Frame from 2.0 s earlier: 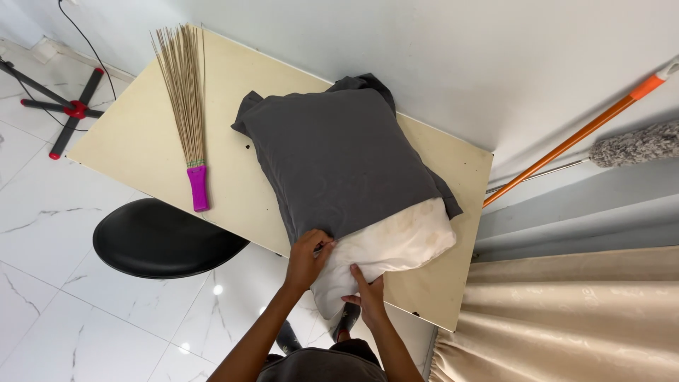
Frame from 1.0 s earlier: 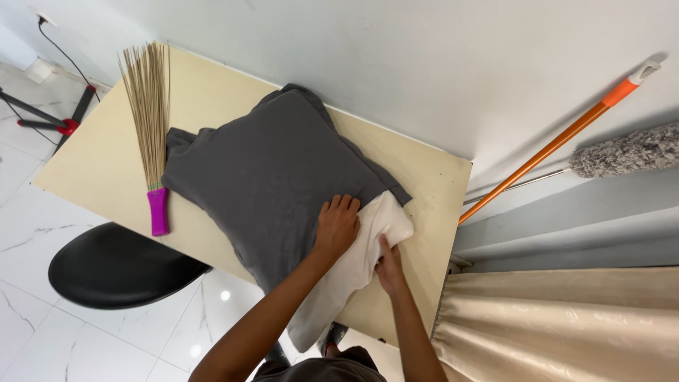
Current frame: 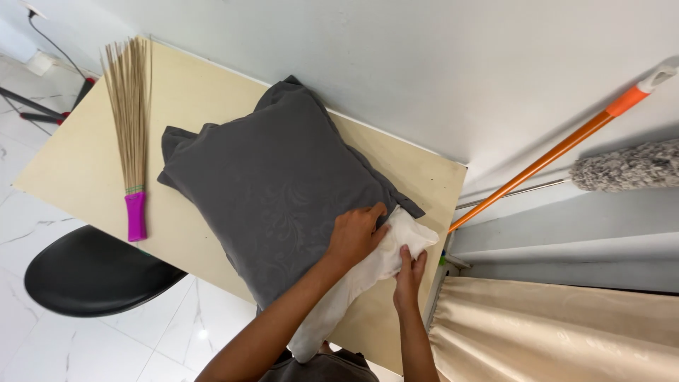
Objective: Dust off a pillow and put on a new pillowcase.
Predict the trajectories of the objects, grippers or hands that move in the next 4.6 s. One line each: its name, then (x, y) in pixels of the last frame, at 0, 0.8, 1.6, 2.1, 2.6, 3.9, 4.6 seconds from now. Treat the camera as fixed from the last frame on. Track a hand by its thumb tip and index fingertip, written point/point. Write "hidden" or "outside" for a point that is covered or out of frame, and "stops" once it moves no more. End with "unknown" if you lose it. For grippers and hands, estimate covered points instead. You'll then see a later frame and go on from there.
dark gray pillowcase: (278, 189) (296, 199) (294, 209) (267, 212) (268, 216) (271, 216) (280, 222)
white pillow: (371, 265) (404, 218) (390, 192) (356, 177) (363, 217) (348, 277) (358, 285)
left hand: (387, 231)/(380, 219) (247, 184)/(244, 169) (277, 227)/(279, 231) (173, 243)/(163, 235) (197, 276)/(191, 268) (219, 275)/(220, 270) (220, 259)/(219, 260)
right hand: (404, 249)/(410, 240) (362, 237)/(392, 232) (427, 249)/(425, 254) (367, 219)/(368, 217) (241, 261)/(242, 258) (243, 266)/(244, 269) (256, 271)/(259, 277)

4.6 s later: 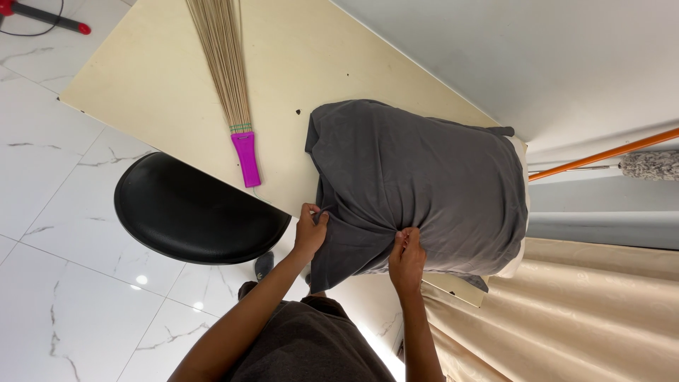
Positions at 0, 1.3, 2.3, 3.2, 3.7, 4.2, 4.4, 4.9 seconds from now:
dark gray pillowcase: (416, 189) (417, 186) (413, 189) (420, 192) (416, 200) (426, 204) stops
white pillow: (517, 257) (518, 258) (514, 259) (519, 265) (528, 251) (526, 200) (529, 196) (524, 204)
left hand: (327, 212)/(322, 213) (335, 229)/(325, 214) (335, 230)/(323, 216) (344, 235)/(332, 216) (339, 233)/(330, 224) (317, 220)/(307, 215) (318, 213)/(306, 210) (311, 207)/(301, 203)
right hand: (401, 232)/(401, 237) (373, 243)/(377, 237) (406, 239)/(408, 235) (401, 238)/(402, 234) (476, 256)/(481, 255) (518, 266)/(519, 270) (530, 267)/(531, 271) (509, 289)/(507, 290)

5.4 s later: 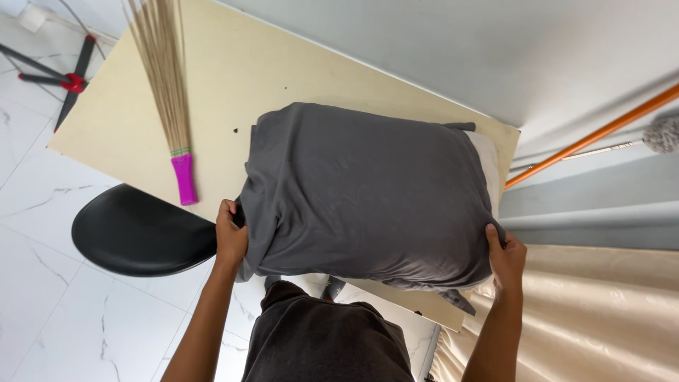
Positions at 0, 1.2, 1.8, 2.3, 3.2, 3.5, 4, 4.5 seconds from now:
dark gray pillowcase: (366, 196) (367, 203) (376, 220) (368, 221) (367, 234) (368, 241) (368, 236) (383, 230)
white pillow: (488, 170) (496, 197) (499, 203) (499, 246) (508, 239) (503, 235) (505, 191) (519, 185)
left hand: (251, 219)/(236, 214) (238, 219)/(224, 215) (241, 214)/(226, 212) (249, 226)/(235, 220) (247, 247)/(236, 237) (255, 218)/(235, 219) (290, 202)/(278, 197) (282, 197)/(266, 193)
right hand: (493, 229)/(488, 235) (478, 322)/(481, 314) (500, 323)/(503, 328) (434, 329)/(443, 328) (460, 355)/(465, 348) (523, 318)/(514, 318) (502, 201)/(505, 213) (519, 194)/(517, 203)

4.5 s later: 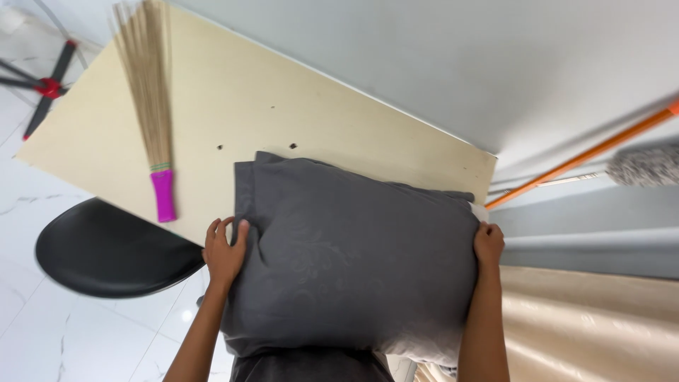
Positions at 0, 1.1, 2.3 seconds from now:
dark gray pillowcase: (352, 258) (343, 252) (334, 254)
white pillow: (480, 213) (360, 345) (419, 331)
left hand: (247, 226)/(232, 221) (262, 240)/(254, 245) (282, 222)/(279, 226)
right hand: (483, 220)/(481, 228) (259, 226)/(264, 213) (307, 220)/(309, 214)

